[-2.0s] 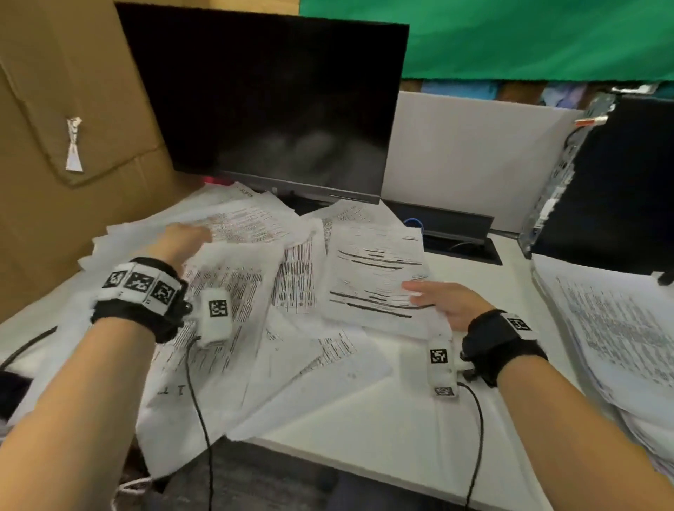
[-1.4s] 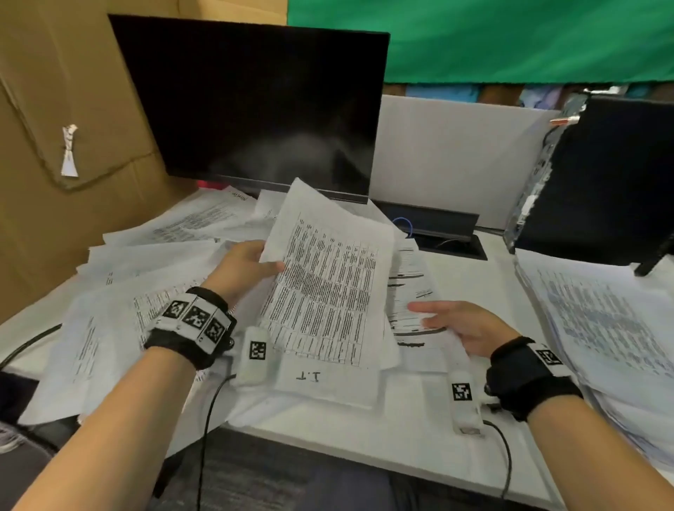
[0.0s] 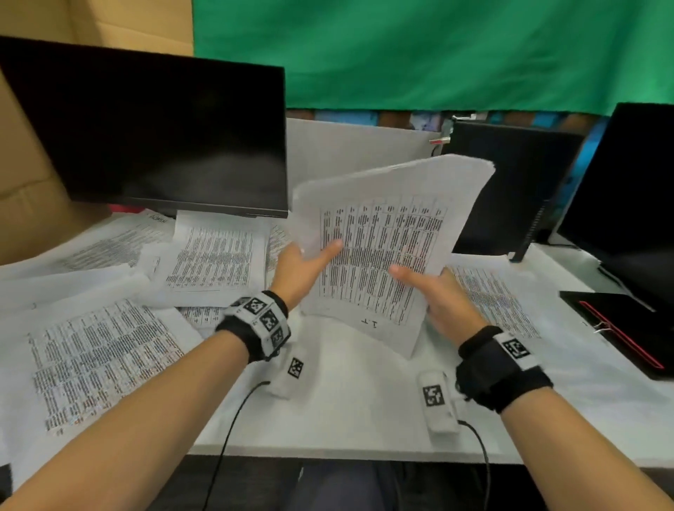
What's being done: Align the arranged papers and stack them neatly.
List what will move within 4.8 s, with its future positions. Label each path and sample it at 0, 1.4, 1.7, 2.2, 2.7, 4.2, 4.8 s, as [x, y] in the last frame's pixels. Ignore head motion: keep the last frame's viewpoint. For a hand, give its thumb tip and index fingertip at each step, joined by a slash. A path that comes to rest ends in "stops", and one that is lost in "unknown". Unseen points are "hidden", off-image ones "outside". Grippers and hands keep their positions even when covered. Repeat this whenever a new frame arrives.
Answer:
stack of printed papers: [377, 251] [348, 291] [375, 302] [348, 293] [341, 297] [353, 232] [358, 240]
left hand: [344, 235]/[324, 228] [225, 260]/[214, 257] [282, 275]/[281, 268] [317, 279]/[296, 279] [80, 322]/[24, 343] [309, 192]/[305, 175] [327, 286]/[317, 271]
right hand: [389, 264]/[395, 243] [367, 301]/[373, 298] [376, 285]/[372, 296] [367, 306]/[370, 300] [364, 306]/[368, 298] [384, 217]/[388, 199] [364, 276]/[371, 264]

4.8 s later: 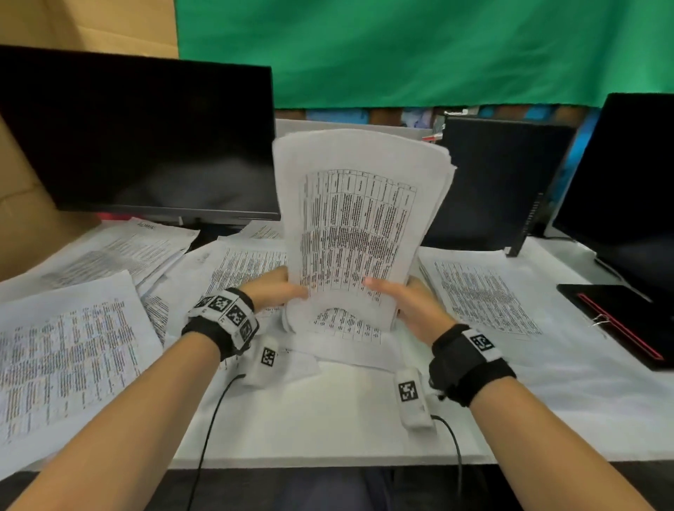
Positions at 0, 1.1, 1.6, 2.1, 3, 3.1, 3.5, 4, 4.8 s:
stack of printed papers: [353, 242] [341, 304] [347, 307] [359, 345] [359, 345] [359, 345] [358, 302] [380, 234] [382, 271]
left hand: [323, 289]/[312, 274] [202, 287]/[170, 287] [207, 182]/[206, 184] [286, 168]/[285, 138] [337, 246]/[328, 246] [328, 257]/[314, 256] [306, 299]/[309, 291] [323, 171]/[316, 152] [344, 270]/[342, 263]
right hand: [360, 279]/[367, 265] [379, 313]/[385, 317] [378, 301]/[401, 292] [379, 199]/[373, 174] [389, 257]/[391, 251] [384, 271]/[392, 260] [389, 307]/[392, 293] [407, 191]/[404, 172] [398, 297]/[401, 282]

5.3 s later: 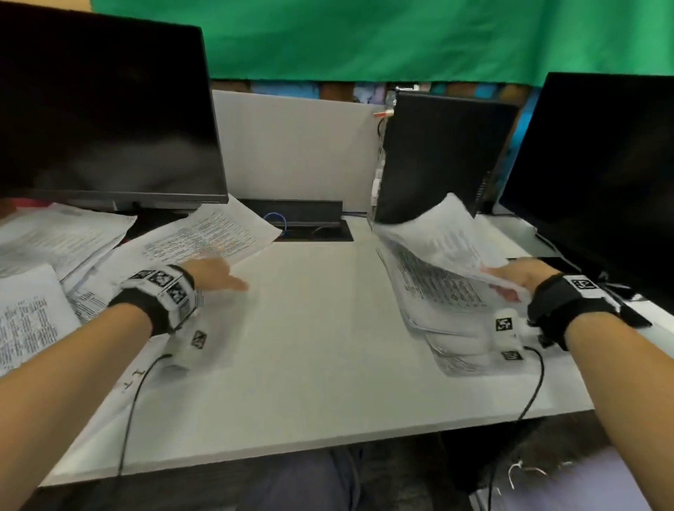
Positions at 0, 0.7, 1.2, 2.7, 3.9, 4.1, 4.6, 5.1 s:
stack of printed papers: [448, 253] [410, 272] [425, 278] stops
paper stack marked ADMIN: hidden hidden [269, 285] [301, 269] [250, 302] [265, 301] [241, 288] [263, 155]
left hand: [247, 285]/[224, 275] [213, 271]/[211, 266] [226, 255]/[228, 261] [35, 164]/[39, 181] [81, 275]/[84, 271] [208, 276]/[216, 277] [173, 283]/[137, 279] [213, 181]/[215, 155]
right hand: [480, 269]/[488, 286] [385, 251]/[392, 232] [283, 297]/[294, 290] [334, 296]/[333, 296] [274, 297]/[281, 294] [270, 299]/[280, 294] [268, 304]/[283, 294] [325, 197]/[309, 194]

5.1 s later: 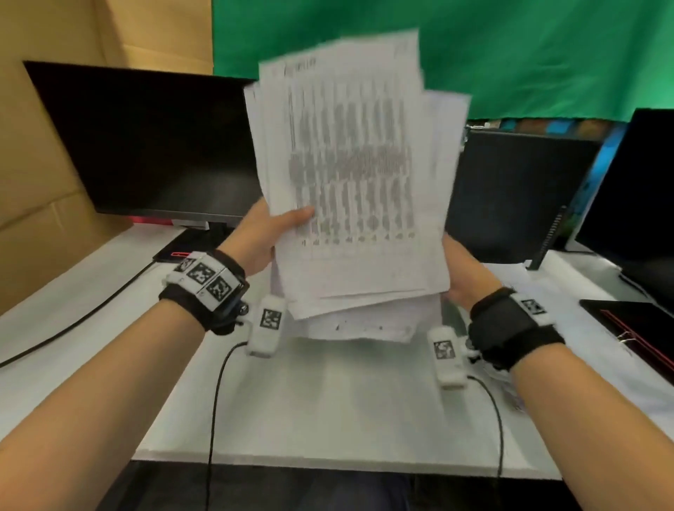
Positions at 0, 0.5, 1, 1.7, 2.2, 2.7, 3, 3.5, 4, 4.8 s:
paper stack marked ADMIN: [353, 190] [370, 188] [375, 245] [372, 271] [395, 276] [383, 287] [366, 305] [379, 229] [394, 235] [498, 302]
left hand: [310, 211]/[312, 188] [308, 178]/[306, 166] [348, 173]/[334, 162] [360, 228]/[346, 209] [354, 272]/[353, 217] [343, 275]/[304, 225] [326, 260]/[339, 277] [343, 209]/[336, 189] [374, 210]/[377, 193] [453, 309]/[444, 304]
right hand: [404, 227]/[389, 225] [414, 185]/[398, 181] [406, 196]/[406, 181] [402, 261]/[396, 261] [407, 294]/[407, 287] [415, 289]/[406, 280] [400, 267]/[394, 268] [427, 211]/[420, 198] [424, 201]/[423, 186] [549, 315]/[555, 309]

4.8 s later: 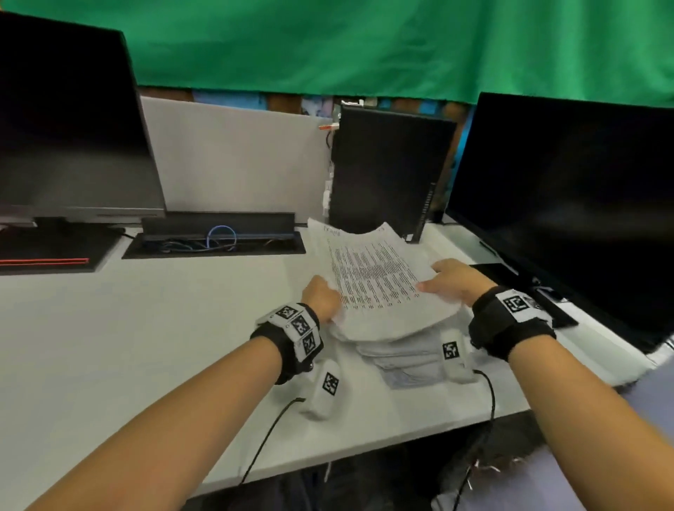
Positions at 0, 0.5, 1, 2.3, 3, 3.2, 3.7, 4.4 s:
paper stack marked ADMIN: [374, 279] [394, 294] [338, 305] [293, 242] [304, 222] [301, 243] [311, 232] [284, 275]
thick pile of printed papers: [400, 358] [414, 368] [344, 380] hidden hidden hidden hidden hidden
left hand: [334, 291]/[327, 287] [352, 300]/[337, 296] [293, 307]/[279, 295] [218, 163]/[215, 160] [243, 144]/[222, 126] [266, 221]/[266, 208] [224, 254]/[231, 237] [184, 275]/[191, 251]
right hand: [416, 286]/[422, 279] [427, 297]/[461, 297] [369, 311]/[391, 295] [353, 183]/[346, 174] [350, 175]/[354, 144] [340, 222]/[340, 203] [385, 237]/[387, 217] [382, 276]/[378, 248]

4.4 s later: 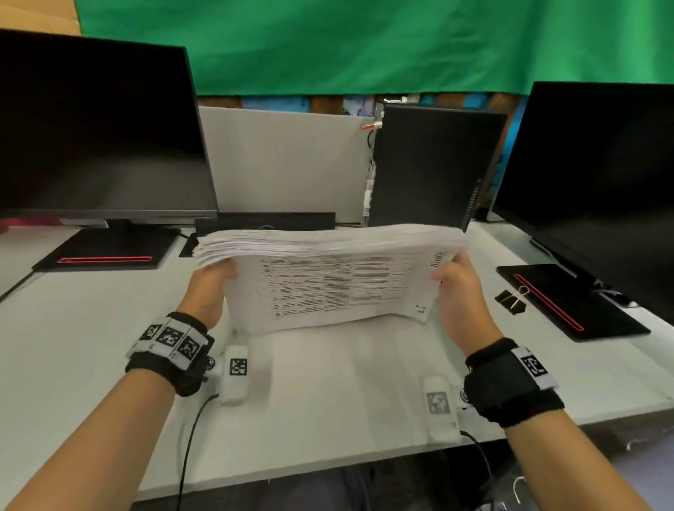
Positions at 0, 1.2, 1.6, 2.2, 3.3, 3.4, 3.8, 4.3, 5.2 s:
paper stack marked ADMIN: [332, 274] [318, 267] [315, 271] [315, 263] [332, 270] [334, 272] [337, 268] [363, 263] [393, 360]
left hand: [239, 273]/[245, 251] [230, 274]/[238, 260] [222, 282]/[231, 266] [229, 267]/[234, 256] [242, 261]/[250, 245] [245, 261]/[250, 246] [244, 255]/[250, 231] [272, 250]/[278, 259] [333, 307]/[327, 292]
right hand: [430, 277]/[425, 248] [418, 251]/[424, 225] [415, 271]/[421, 241] [406, 272]/[396, 255] [414, 284]/[399, 259] [412, 282]/[398, 258] [411, 272]/[403, 247] [432, 259]/[425, 251] [509, 286]/[527, 277]

